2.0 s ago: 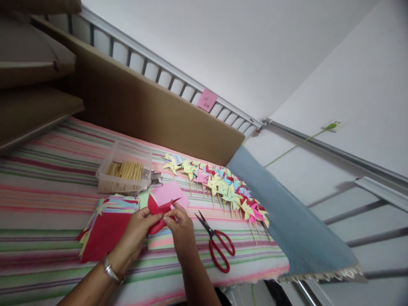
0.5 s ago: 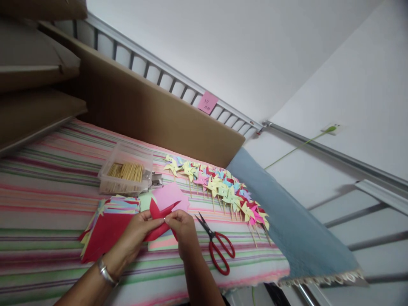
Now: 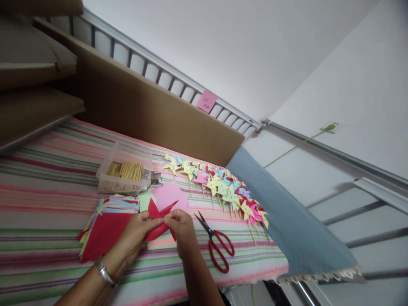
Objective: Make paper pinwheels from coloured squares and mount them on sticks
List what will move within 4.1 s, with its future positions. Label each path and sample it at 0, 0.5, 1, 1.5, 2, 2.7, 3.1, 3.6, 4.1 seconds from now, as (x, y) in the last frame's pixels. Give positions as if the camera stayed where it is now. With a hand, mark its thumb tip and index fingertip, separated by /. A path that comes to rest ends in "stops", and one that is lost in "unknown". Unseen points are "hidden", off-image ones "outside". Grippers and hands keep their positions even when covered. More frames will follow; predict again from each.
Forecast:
red paper pinwheel: (159, 219) (156, 220) (141, 215) (133, 224) (135, 220) (148, 226) (143, 235) (139, 233) (139, 231)
wooden stick: hidden hidden hidden hidden (133, 160) (159, 212) (153, 219) (150, 222) (149, 222)
left hand: (167, 217)/(161, 220) (165, 215)/(166, 209) (146, 215)/(148, 206) (138, 223)/(138, 222) (137, 220)/(137, 218) (146, 225)/(148, 224) (139, 229)/(141, 229) (135, 227)/(136, 227) (134, 223)/(136, 223)
right hand: (165, 217)/(167, 220) (169, 218)/(171, 214) (155, 186)/(152, 186) (122, 175)/(123, 172) (134, 161)/(131, 162) (161, 215)/(158, 217) (157, 223)/(153, 223) (151, 223)/(147, 223) (148, 223)/(145, 224)

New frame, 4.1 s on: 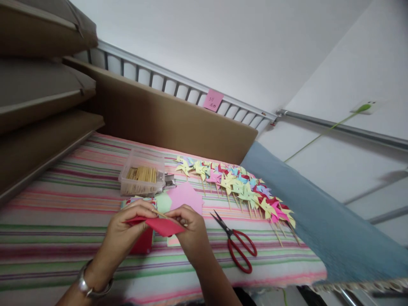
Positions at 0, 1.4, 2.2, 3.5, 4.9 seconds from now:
red paper pinwheel: (158, 224) (158, 224) (159, 222) (158, 216) (197, 174)
wooden stick: (166, 217) (166, 216) (167, 213) hidden (200, 189)
left hand: (154, 218)/(155, 218) (155, 218)/(156, 219) (155, 215)/(154, 218) (153, 216)/(151, 216) (173, 197)/(169, 192)
right hand: (165, 218)/(163, 219) (165, 219)/(163, 219) (170, 222)/(163, 220) (168, 220)/(162, 218) (203, 194)/(204, 194)

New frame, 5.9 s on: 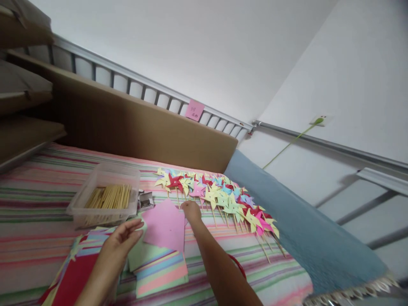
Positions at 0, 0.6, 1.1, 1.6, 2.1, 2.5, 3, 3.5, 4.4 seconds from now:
pink paper square: (164, 224) (164, 224) (164, 224) (158, 231) (155, 235) (149, 231) (157, 236) stops
red paper square: (76, 277) (76, 277) (76, 277) (76, 277) (76, 277) (76, 277) (76, 277) (68, 300) (58, 300)
left hand: (144, 228)/(141, 221) (61, 229)/(53, 224) (53, 239)/(50, 232) (65, 236)/(64, 230) (81, 236)/(81, 231) (68, 235)/(66, 230) (44, 240)/(43, 233) (46, 240)/(45, 234) (62, 242)/(65, 237)
right hand: (183, 204)/(185, 201) (168, 252)/(166, 243) (177, 214)/(180, 210) (172, 216)/(175, 215) (170, 219)/(173, 220) (145, 252)/(150, 231) outside/(83, 291) outside/(83, 295) (102, 281)/(96, 292)

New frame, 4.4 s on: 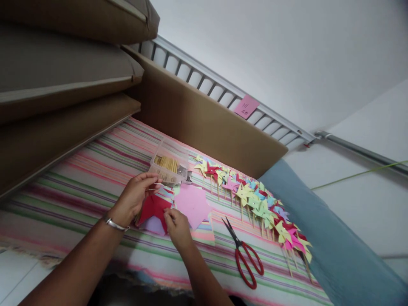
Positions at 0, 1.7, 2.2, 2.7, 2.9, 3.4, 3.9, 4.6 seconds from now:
red paper square: (154, 209) hidden hidden (183, 187) (182, 188) (178, 184) (182, 190) (180, 189)
red-handled scissors: (240, 247) (241, 244) (240, 249) (242, 256) (206, 255) (189, 254) (192, 247) (191, 243)
right hand: (166, 213)/(162, 218) (242, 251)/(242, 242) (246, 261)/(247, 246) (245, 263)/(231, 252) (205, 270)/(197, 252) (189, 260)/(178, 256) (189, 247)/(180, 245) (184, 246)/(180, 243)

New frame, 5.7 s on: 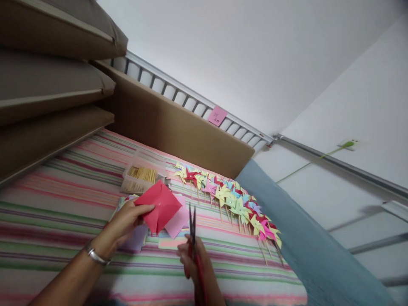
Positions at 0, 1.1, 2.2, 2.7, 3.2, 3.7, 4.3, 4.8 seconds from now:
red paper square: (159, 206) (160, 205) (163, 205) (163, 206) (165, 206) (169, 222) (179, 215) (158, 209)
red-handled scissors: hidden (185, 249) (177, 263) (177, 263) (177, 262) (206, 242) (202, 219) (184, 256)
left hand: (156, 206)/(157, 203) (161, 208)/(160, 208) (160, 208)/(162, 207) (160, 208)/(162, 208) (162, 208)/(162, 209) (164, 223)/(166, 223) (176, 218)/(179, 215) (161, 209)/(162, 207)

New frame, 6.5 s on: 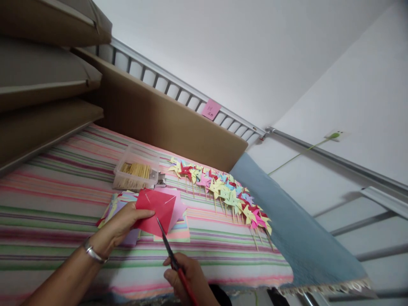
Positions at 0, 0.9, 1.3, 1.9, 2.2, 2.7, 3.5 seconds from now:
red paper square: (155, 211) (150, 208) (164, 241) (171, 215) (159, 211) (153, 212) (153, 216)
red-handled scissors: (175, 263) (184, 271) (196, 228) (199, 213) (185, 221) (182, 267) (180, 267)
left hand: (157, 212)/(160, 209) (152, 209)/(153, 207) (166, 242)/(171, 237) (168, 211)/(172, 213) (163, 210)/(164, 206) (156, 213)/(157, 210) (158, 215)/(161, 209)
right hand: (165, 273)/(164, 269) (185, 292)/(174, 269) (186, 236)/(189, 218) (187, 214)/(193, 205) (174, 225)/(178, 214) (177, 278)/(174, 273) (172, 278)/(170, 274)

